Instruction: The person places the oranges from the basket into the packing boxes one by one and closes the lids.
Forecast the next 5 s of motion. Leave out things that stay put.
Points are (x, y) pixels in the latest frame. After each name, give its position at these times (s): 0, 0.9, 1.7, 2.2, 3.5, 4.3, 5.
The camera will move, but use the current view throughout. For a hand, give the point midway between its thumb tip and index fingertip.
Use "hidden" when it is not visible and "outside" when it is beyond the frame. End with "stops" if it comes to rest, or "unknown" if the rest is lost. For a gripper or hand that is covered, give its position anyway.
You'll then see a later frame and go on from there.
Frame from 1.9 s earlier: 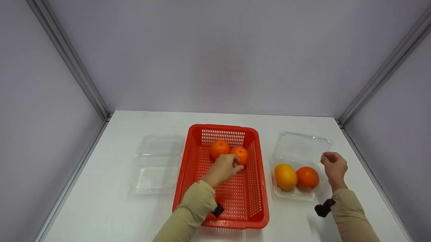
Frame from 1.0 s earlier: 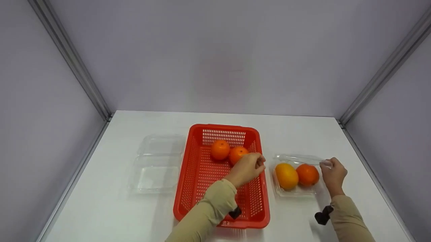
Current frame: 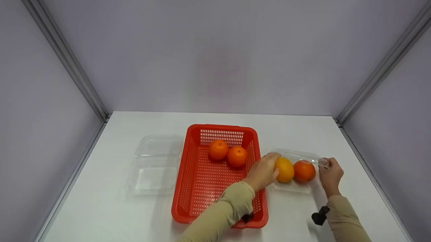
left hand: (280, 160) (283, 171) (281, 179) (279, 182) (279, 178) (276, 176) (264, 171)
right hand: (321, 161) (321, 167) (318, 177) (315, 183) (316, 184) (323, 180) (320, 172)

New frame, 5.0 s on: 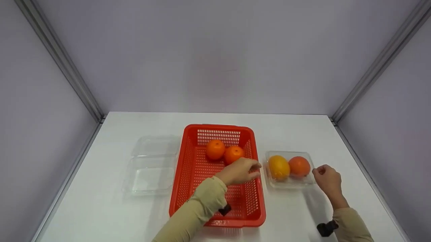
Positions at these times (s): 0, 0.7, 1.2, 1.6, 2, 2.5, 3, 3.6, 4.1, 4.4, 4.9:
left hand: (261, 170) (244, 167) (231, 167) (223, 168) (213, 164) (201, 159) (193, 158) (181, 155) (179, 159) (175, 162) (178, 170)
right hand: (316, 170) (304, 168) (295, 169) (289, 171) (282, 175) (275, 177) stops

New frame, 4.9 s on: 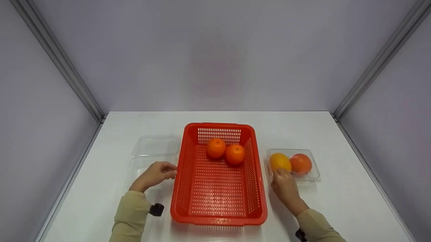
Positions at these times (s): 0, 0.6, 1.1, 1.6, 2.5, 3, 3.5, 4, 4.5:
clear plastic clamshell box: (292, 165) (278, 164) stops
left hand: (179, 169) (180, 170) (180, 170) (180, 171) (180, 171) (181, 172) (181, 171) (187, 162) (198, 154)
right hand: (275, 176) (273, 177) (261, 173) (256, 174) stops

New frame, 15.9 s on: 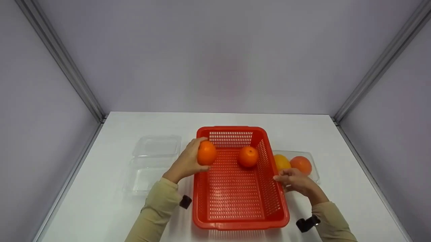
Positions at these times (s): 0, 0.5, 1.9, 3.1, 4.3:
orange: (206, 153) (202, 153) (185, 156) (175, 165) (170, 167)
left hand: (210, 152) (206, 152) (190, 155) (179, 163) (173, 164)

